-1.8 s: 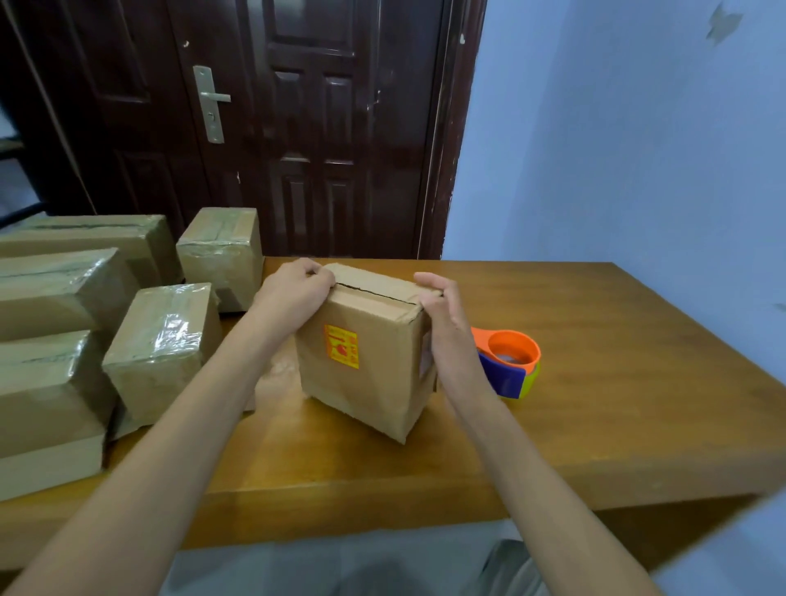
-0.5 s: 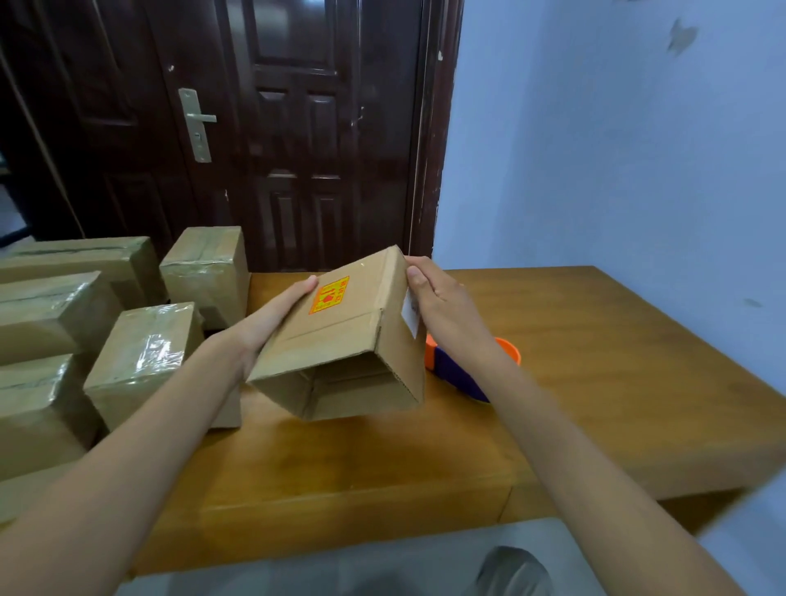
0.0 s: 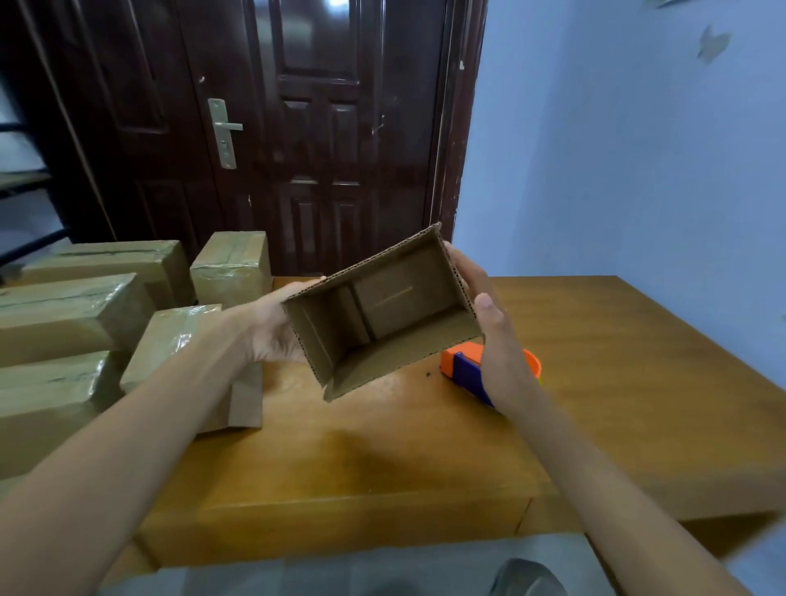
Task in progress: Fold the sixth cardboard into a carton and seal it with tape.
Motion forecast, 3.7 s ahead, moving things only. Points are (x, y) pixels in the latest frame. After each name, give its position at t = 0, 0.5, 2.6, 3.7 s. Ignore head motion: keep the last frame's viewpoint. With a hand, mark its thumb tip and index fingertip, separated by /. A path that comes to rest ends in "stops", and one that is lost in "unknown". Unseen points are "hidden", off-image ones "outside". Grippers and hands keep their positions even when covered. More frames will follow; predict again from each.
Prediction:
small cardboard box with white shipping labels: (375, 355) (383, 372) (363, 372) (338, 390)

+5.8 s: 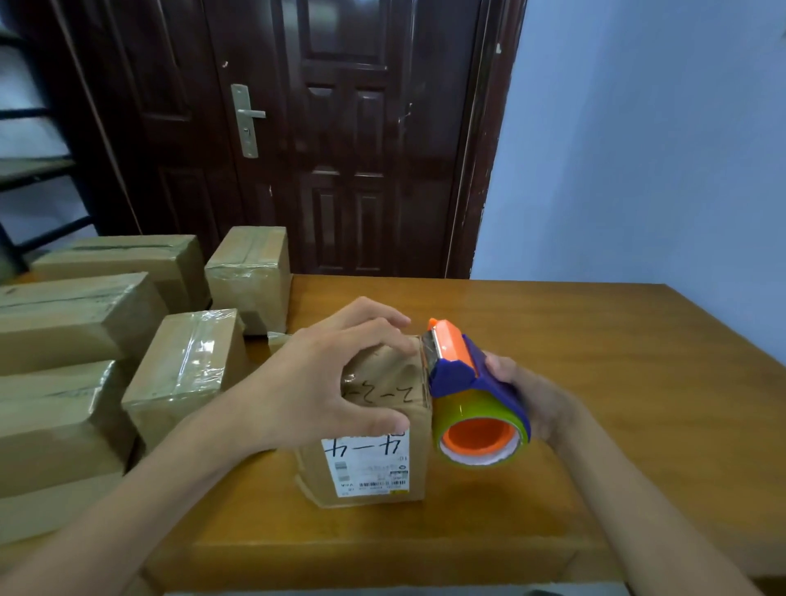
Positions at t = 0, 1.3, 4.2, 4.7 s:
left hand: (413, 429)/(425, 346) (404, 416)/(409, 349) unknown

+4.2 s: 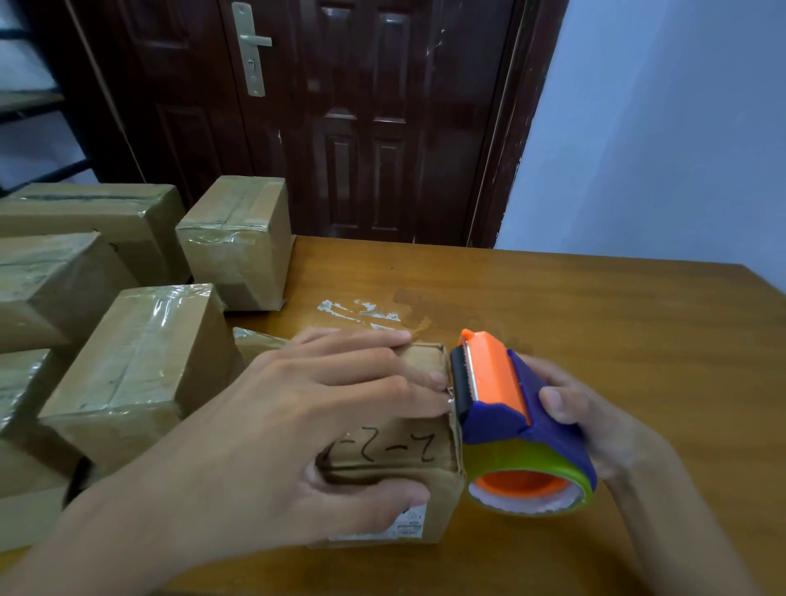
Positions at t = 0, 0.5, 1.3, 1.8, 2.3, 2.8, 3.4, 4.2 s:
small cardboard box with white shipping labels: hidden hidden (392, 483) (406, 483) (417, 442) (400, 454) (405, 449) (419, 435)
orange and blue tape dispenser: hidden hidden (523, 463) (560, 481) (442, 388) (424, 387) (478, 390) (571, 382)

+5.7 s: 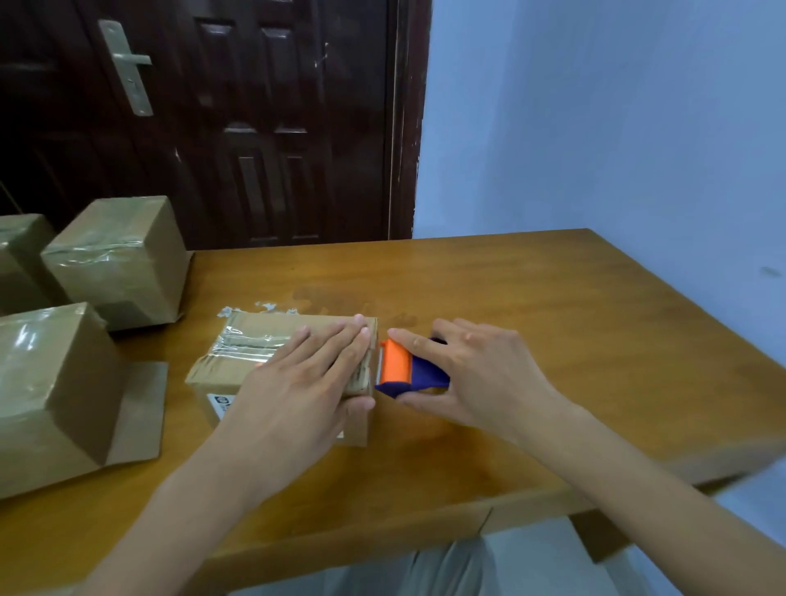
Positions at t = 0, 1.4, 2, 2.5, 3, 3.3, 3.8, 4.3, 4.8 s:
small cardboard box with white shipping labels: (285, 375) (242, 428) (260, 400) (267, 398) (262, 412) (267, 409) (274, 411) (251, 419) (237, 433)
orange and blue tape dispenser: (424, 369) (414, 380) (449, 382) stops
left hand: (372, 394)/(359, 335) (358, 332)/(337, 290) (279, 344)/(247, 332) (238, 348)/(255, 335) (265, 350)/(207, 319) (236, 353)/(231, 318) (242, 337)/(261, 326) (205, 345)/(248, 340) (184, 368)/(229, 353)
right hand: (399, 395)/(397, 325) (425, 358)/(424, 323) (283, 336)/(372, 302) (358, 318)/(370, 294) (307, 344)/(364, 312) (370, 330)/(363, 308) (382, 334)/(366, 318) (373, 330)/(350, 312) (360, 348)/(354, 319)

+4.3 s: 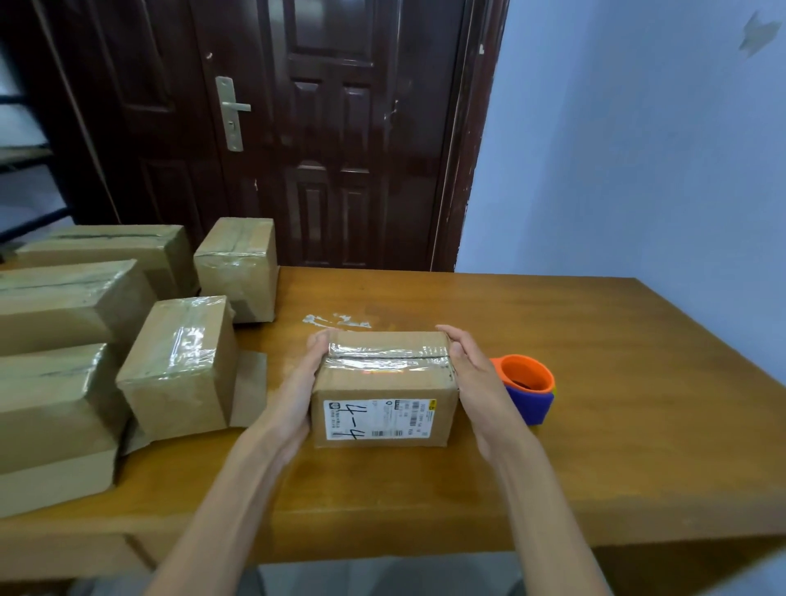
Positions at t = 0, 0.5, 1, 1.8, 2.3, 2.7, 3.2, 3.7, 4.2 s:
small cardboard box with white shipping labels: (384, 387) (378, 396) (376, 398) (352, 418) (375, 394) (376, 377) stops
orange and blue tape dispenser: (523, 388) (523, 388) (523, 388) (523, 388) (489, 386) (524, 372) (510, 405) (496, 431) (486, 449)
left hand: (327, 336)/(353, 338) (311, 352)/(337, 347) (308, 355)/(334, 348) (342, 434)/(312, 431) (374, 412)/(365, 384) (403, 377)/(393, 325) (446, 370)/(465, 379) (440, 383)/(462, 385) (433, 410)/(447, 386)
right hand: (455, 340)/(435, 324) (445, 353)/(438, 330) (443, 361)/(438, 331) (415, 323)/(379, 338) (477, 400)/(496, 372) (531, 401)/(535, 341) (525, 441)/(520, 363) (529, 458)/(504, 371) (526, 472)/(500, 382)

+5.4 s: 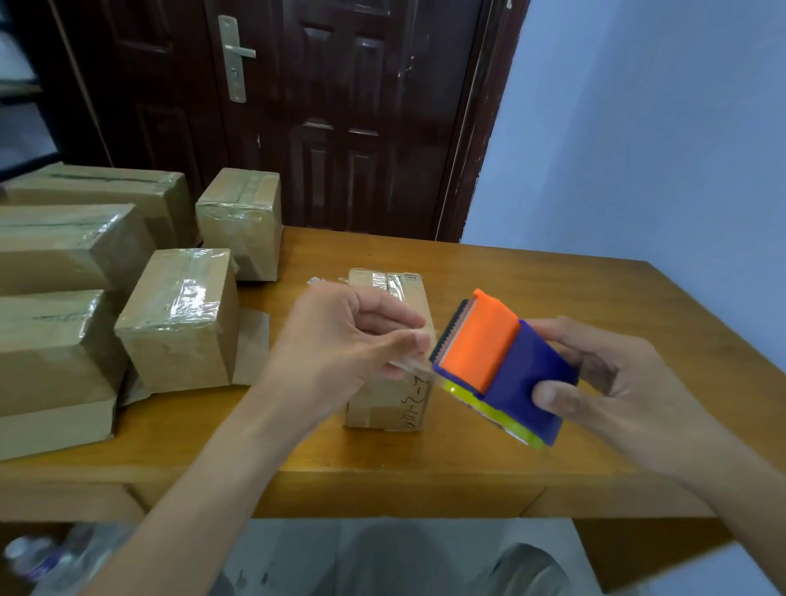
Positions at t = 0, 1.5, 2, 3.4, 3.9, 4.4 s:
small cardboard box with white shipping labels: (389, 347) (389, 347) (389, 347) (399, 331) (396, 331) (398, 337)
orange and blue tape dispenser: (506, 369) (526, 344) (500, 349) (524, 367) (496, 351) (478, 364)
left hand: (424, 341)/(420, 328) (353, 335)/(351, 341) (346, 340)/(343, 352) (401, 371)/(410, 335) (407, 376)/(410, 333) (397, 349)/(411, 332)
right hand: (543, 373)/(500, 312) (516, 320)/(501, 329) (495, 332)/(483, 340) (520, 359)/(505, 354) (459, 349)/(489, 330) (474, 373)/(496, 342)

